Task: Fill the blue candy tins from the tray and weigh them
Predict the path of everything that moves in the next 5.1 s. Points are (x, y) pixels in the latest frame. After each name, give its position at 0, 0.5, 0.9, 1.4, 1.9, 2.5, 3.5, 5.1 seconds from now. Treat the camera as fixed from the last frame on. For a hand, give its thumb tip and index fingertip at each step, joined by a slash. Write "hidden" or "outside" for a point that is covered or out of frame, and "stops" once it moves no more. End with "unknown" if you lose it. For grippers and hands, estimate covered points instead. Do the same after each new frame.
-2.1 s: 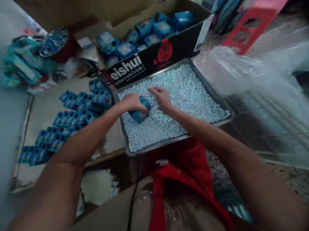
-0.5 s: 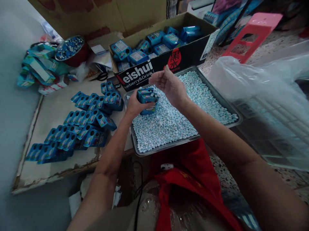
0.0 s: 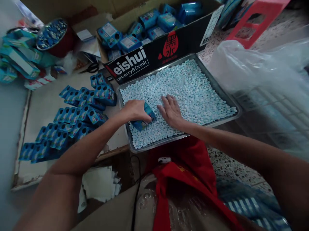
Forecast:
pair of blue candy tins: (144, 116) (149, 99) (145, 98) (145, 99) (136, 112) (148, 102) (141, 96) hidden
left hand: (150, 122)/(142, 111) (158, 102)/(143, 89) (154, 104)/(141, 90) (153, 102)/(140, 92) (142, 111)/(132, 105) (155, 105)/(141, 95) (151, 105)/(133, 91) (89, 56)/(88, 37)
right hand: (158, 107)/(161, 99) (174, 47)/(159, 71) (156, 36)/(147, 62) (145, 42)/(139, 69) (140, 84)/(142, 86) (143, 82)/(143, 83) (169, 86)/(169, 83) (128, 47)/(133, 40)

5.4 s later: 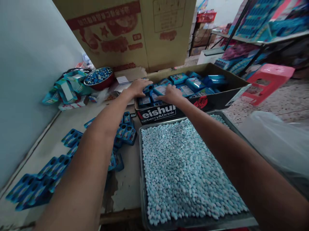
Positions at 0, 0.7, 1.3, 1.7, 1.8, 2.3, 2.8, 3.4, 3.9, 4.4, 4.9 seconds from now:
blue candy tin: (147, 88) (167, 130) (169, 158) (139, 142) (140, 147) (161, 160) (173, 144) (175, 140) (173, 139) (171, 160) (182, 134)
blue candy tin: (162, 90) (208, 163) (178, 171) (145, 153) (147, 157) (158, 170) (171, 154) (174, 148) (173, 148) (168, 170) (180, 141)
left hand: (145, 97)/(153, 87) (180, 151)/(165, 131) (183, 173)/(170, 160) (150, 154)/(137, 143) (151, 160)/(139, 146) (169, 173)/(163, 157) (183, 155)/(175, 141) (187, 151)/(173, 139) (179, 152)/(170, 135) (178, 176)/(175, 160) (194, 150)/(182, 131)
right hand: (157, 97)/(163, 87) (228, 207)/(201, 164) (195, 178)/(190, 174) (162, 131)/(162, 130) (156, 137)/(154, 135) (185, 138)/(181, 133) (188, 125)/(181, 130) (181, 114)/(180, 122) (210, 138)/(199, 132) (182, 148)/(178, 149) (209, 103)/(198, 119)

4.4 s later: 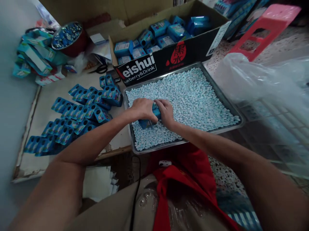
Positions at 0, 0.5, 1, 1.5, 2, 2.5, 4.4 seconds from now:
blue candy tin: (150, 113) (160, 90) (153, 94) (141, 108) (151, 96) (152, 95) hidden
blue candy tin: (147, 119) (158, 96) (152, 101) (138, 114) (149, 102) (151, 102) hidden
left hand: (155, 121)/(150, 109) (167, 100)/(156, 84) (157, 103)/(149, 88) (145, 111)/(138, 102) (154, 101)/(145, 87) (156, 102)/(147, 88) (105, 72)/(96, 49)
right hand: (157, 100)/(155, 103) (164, 36)/(163, 62) (180, 75)/(180, 84) (151, 91)/(150, 88) (162, 70)/(160, 79) (182, 85)/(182, 86) (162, 49)/(163, 50)

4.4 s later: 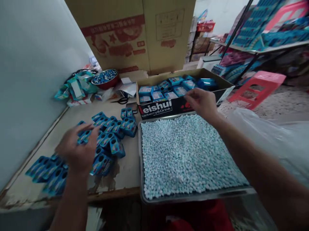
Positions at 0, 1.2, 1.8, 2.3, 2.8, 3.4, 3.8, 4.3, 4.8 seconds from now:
blue candy tin: (145, 91) (149, 119) (176, 155) outside (161, 202) (141, 155) (150, 153) (158, 143) (165, 144)
blue candy tin: (157, 96) (182, 121) (182, 158) outside (171, 182) (141, 141) (147, 140) (159, 135) (166, 136)
left hand: (134, 109)/(133, 94) (138, 109)/(143, 107) (171, 140)/(168, 145) (182, 225)/(183, 173) (169, 222)/(163, 177) (152, 159)/(139, 141) (157, 160)/(145, 141) (156, 149)/(161, 138) (167, 148)/(164, 133)
right hand: (184, 98)/(184, 98) (184, 127)/(185, 115) (194, 165)/(182, 163) outside (168, 160)/(152, 152) (172, 155)/(168, 151) (171, 168)/(168, 168) (194, 132)/(193, 126) (179, 120)/(174, 126)

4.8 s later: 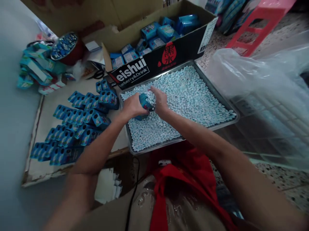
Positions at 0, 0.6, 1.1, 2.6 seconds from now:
blue candy tin: (142, 110) (146, 95) (146, 98) (149, 98)
blue candy tin: (145, 103) (146, 87) (146, 90) (149, 91)
left hand: (146, 114)/(141, 100) (154, 100)/(141, 88) (153, 99)/(142, 88) (157, 102)/(146, 89)
right hand: (152, 82)/(150, 90) (158, 45)/(149, 68) (156, 47)/(141, 69) (146, 53)/(141, 76)

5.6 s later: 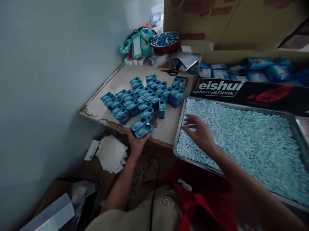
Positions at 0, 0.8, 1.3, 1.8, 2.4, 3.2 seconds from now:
blue candy tin: (143, 131) (143, 107) hidden hidden hidden hidden
blue candy tin: (140, 124) (139, 104) hidden hidden hidden hidden
blue candy tin: (162, 108) (159, 99) (162, 91) hidden hidden hidden
blue candy tin: hidden hidden (250, 56) (233, 61) (223, 60) (255, 71)
blue candy tin: hidden hidden (273, 47) (263, 53) (265, 48) (288, 99)
left hand: (152, 132)/(137, 126) (148, 110)/(134, 106) (163, 94)/(157, 88) (222, 69)/(233, 67) (211, 72)/(220, 59) (242, 79)/(247, 65)
right hand: (182, 127)/(185, 116) (151, 109)/(162, 98) (202, 96)/(199, 95) (236, 66)/(235, 67) (275, 49)/(273, 47) (269, 107)/(273, 101)

